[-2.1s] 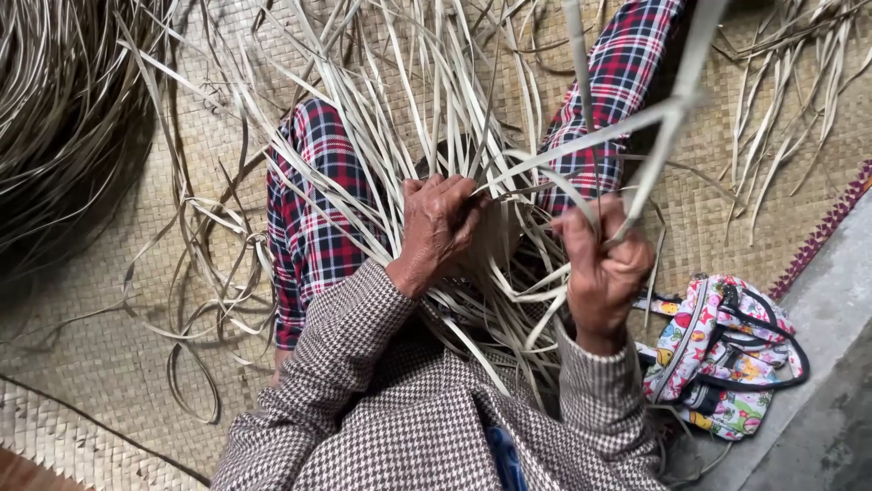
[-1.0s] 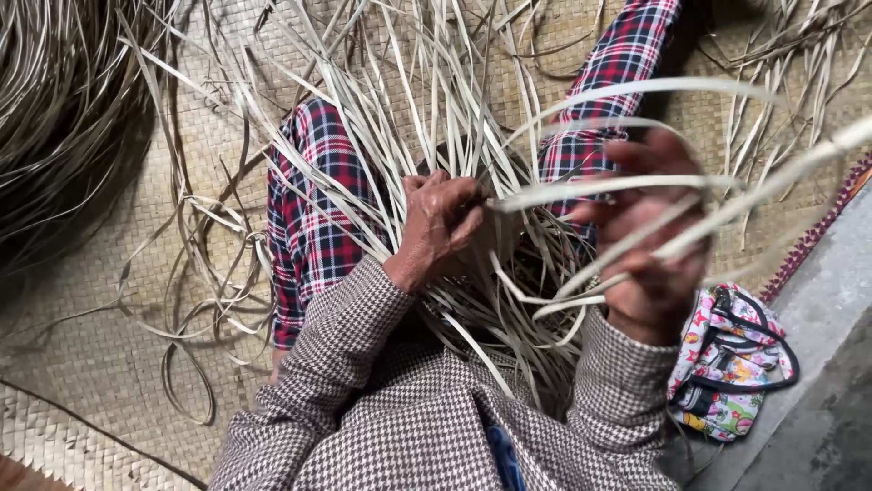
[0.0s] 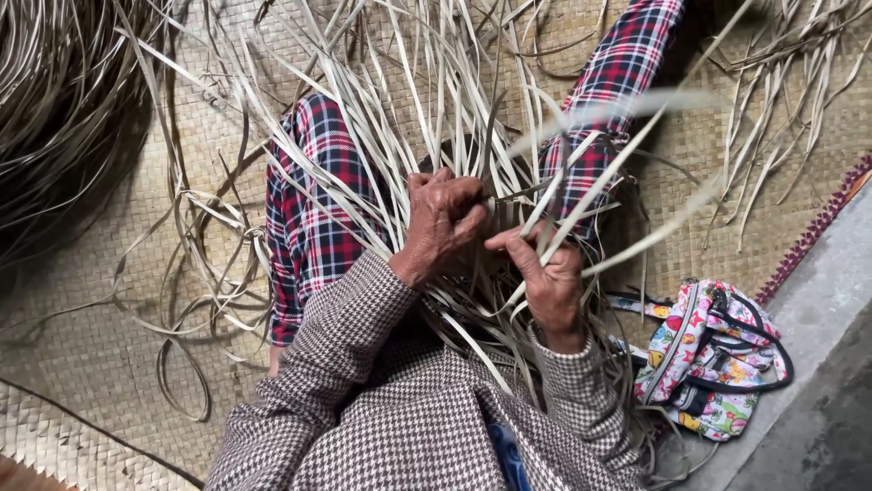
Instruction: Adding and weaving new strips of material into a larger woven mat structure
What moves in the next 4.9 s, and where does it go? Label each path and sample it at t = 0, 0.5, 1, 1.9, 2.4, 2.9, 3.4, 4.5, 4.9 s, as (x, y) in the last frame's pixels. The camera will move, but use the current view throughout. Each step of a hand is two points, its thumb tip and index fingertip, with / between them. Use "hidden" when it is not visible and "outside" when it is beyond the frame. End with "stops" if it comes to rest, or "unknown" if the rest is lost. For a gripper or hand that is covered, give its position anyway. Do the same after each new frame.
left hand: (484, 206)/(472, 212) (487, 210)/(475, 210) (487, 193)/(473, 196) (489, 201)/(481, 198) (484, 206)/(479, 199) (487, 206)/(479, 201) (489, 208)/(476, 202) (484, 206)/(475, 200) (488, 205)/(483, 198)
right hand: (514, 240)/(499, 249) (510, 232)/(504, 241) (605, 311)/(621, 293) (510, 220)/(503, 213) (519, 202)/(525, 179) (522, 175)/(524, 177) (481, 177)/(490, 171) (513, 228)/(520, 225) (504, 233)/(511, 229)

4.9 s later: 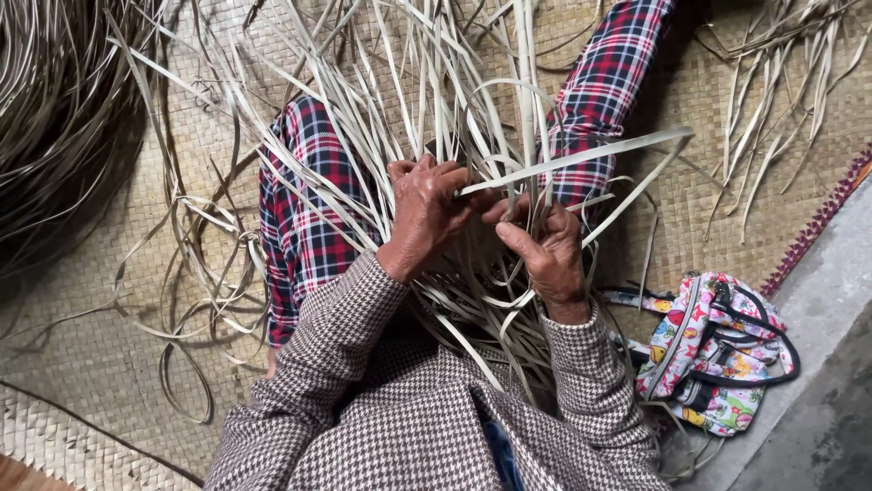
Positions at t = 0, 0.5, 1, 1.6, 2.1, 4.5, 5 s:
right hand: (494, 227)/(502, 222) (518, 225)/(512, 215) (497, 227)/(493, 225) (519, 223)/(520, 190) (524, 174)/(520, 165) (482, 261)/(483, 222) (473, 266)/(476, 235)

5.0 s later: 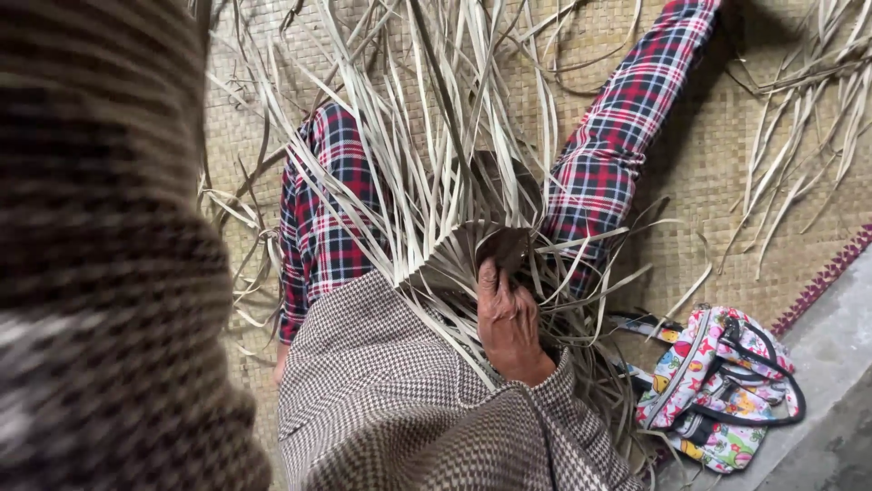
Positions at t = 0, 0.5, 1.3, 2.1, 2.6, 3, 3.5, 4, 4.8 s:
partly woven straw mat piece with loose ends: (470, 256) (473, 255) (480, 252) (463, 253) (464, 252) (463, 254) (453, 262) (480, 258) (468, 235)
long dried straw strip: hidden hidden (327, 62) (310, 59) (311, 52) (301, 58) (272, 72) (312, 42) (292, 30)
right hand: (481, 285)/(487, 255) (494, 293)/(492, 257) (537, 263)/(533, 237) (490, 199)/(496, 203) (493, 203)/(494, 203) (498, 221)/(493, 213) (504, 222)/(498, 221) (501, 234)/(521, 178) (581, 379)/(586, 355)

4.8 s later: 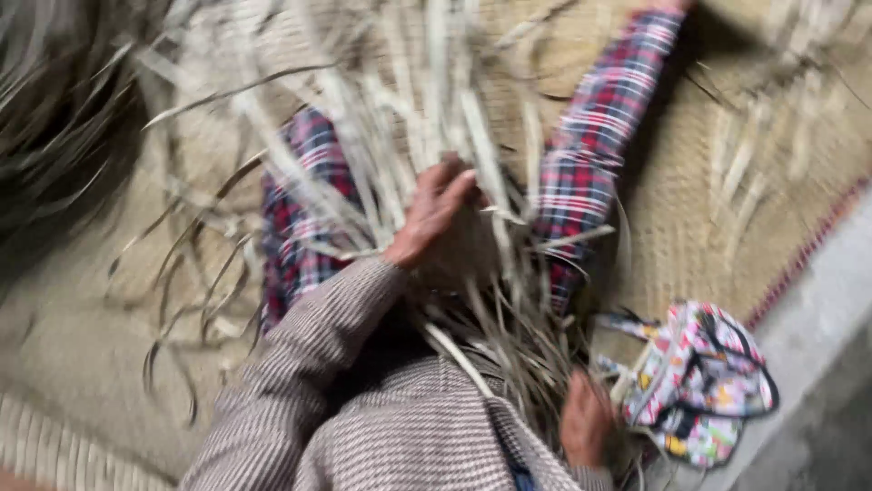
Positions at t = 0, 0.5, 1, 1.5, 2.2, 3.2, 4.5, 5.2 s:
partly woven straw mat piece with loose ends: (466, 245) (455, 288) (414, 289) stops
long dried straw strip: (334, 68) (3, 379) (3, 379) (3, 379) (3, 379) (3, 379) hidden hidden
pale curling straw strip: hidden hidden (184, 286) (236, 254) (265, 281) (267, 301) (354, 327) (360, 325)
left hand: (473, 177)/(476, 181) (438, 270)/(435, 245) (252, 282)/(255, 276) (274, 257)/(250, 251) (317, 270)/(309, 278) (322, 270)/(318, 270) (370, 307)/(363, 292) (309, 293)/(321, 302)
right hand: (575, 394)/(577, 370) (597, 362)/(598, 343) (404, 368)/(393, 351) (385, 373)/(370, 363) (387, 369)/(373, 362) (379, 343)/(366, 328) (396, 305)/(379, 308) (556, 297)/(556, 233)

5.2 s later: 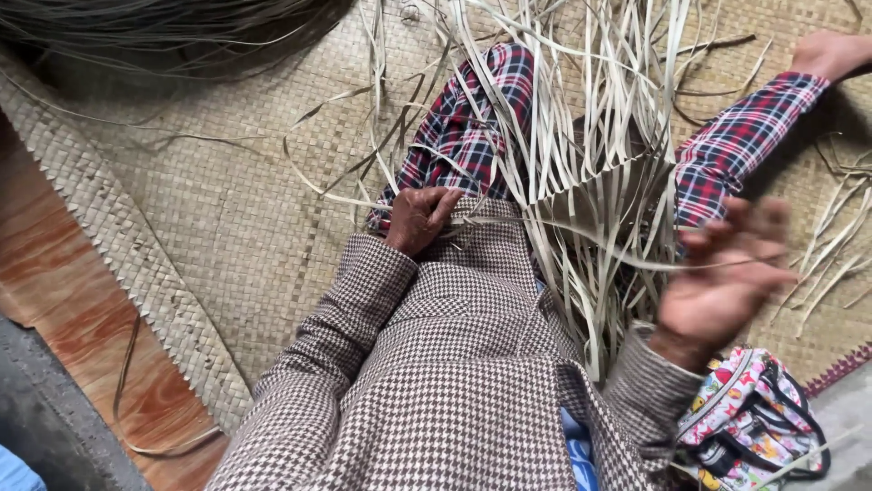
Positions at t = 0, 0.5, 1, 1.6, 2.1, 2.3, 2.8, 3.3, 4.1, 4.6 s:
pale curling straw strip: (531, 221) (522, 217) (494, 215) (571, 236) (512, 215) (495, 212) (547, 220) (448, 216) (678, 282) (661, 238)
left hand: (456, 191)/(453, 207) (459, 190)/(447, 214) (460, 189)/(446, 218) (451, 195)/(434, 225) (453, 191)/(436, 222) (451, 191)/(435, 221) (446, 191)/(433, 222) (425, 172)/(421, 179) (670, 276)/(665, 274) (588, 196)/(574, 203)
right hand: (760, 255)/(772, 207) (696, 220)/(670, 215) (506, 233)/(496, 220) (814, 260)/(775, 255) (530, 229)/(522, 225) (505, 225)/(496, 210) (713, 234)/(709, 244) (858, 320)/(845, 322) (693, 278)/(682, 274) (830, 290)/(824, 290)

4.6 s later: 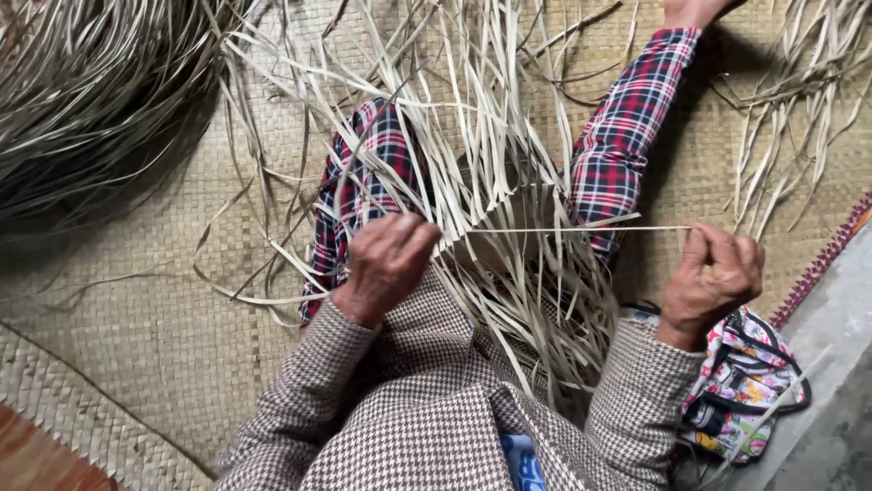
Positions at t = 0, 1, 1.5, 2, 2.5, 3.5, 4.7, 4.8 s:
knife with yellow-green handle: hidden hidden (633, 275) (711, 329) (564, 322) (554, 235) (550, 245) (539, 267)
pale curling straw strip: (525, 230) (491, 218) (482, 215) (488, 212) (494, 218) (519, 225) (336, 48) (381, 57)
left hand: (433, 222)/(427, 230) (469, 224)/(472, 225) (478, 224)/(478, 221) (477, 219)/(479, 219) (489, 223)/(492, 222) (501, 224)/(502, 233) (331, 51)/(326, 56) (372, 59)/(368, 60)
right hand: (697, 222)/(693, 221) (600, 284)/(611, 268) (649, 275)/(637, 269) (723, 331)/(722, 319) (566, 323)/(560, 309) (547, 221)/(545, 231) (532, 255)/(536, 241) (524, 282)/(515, 263)

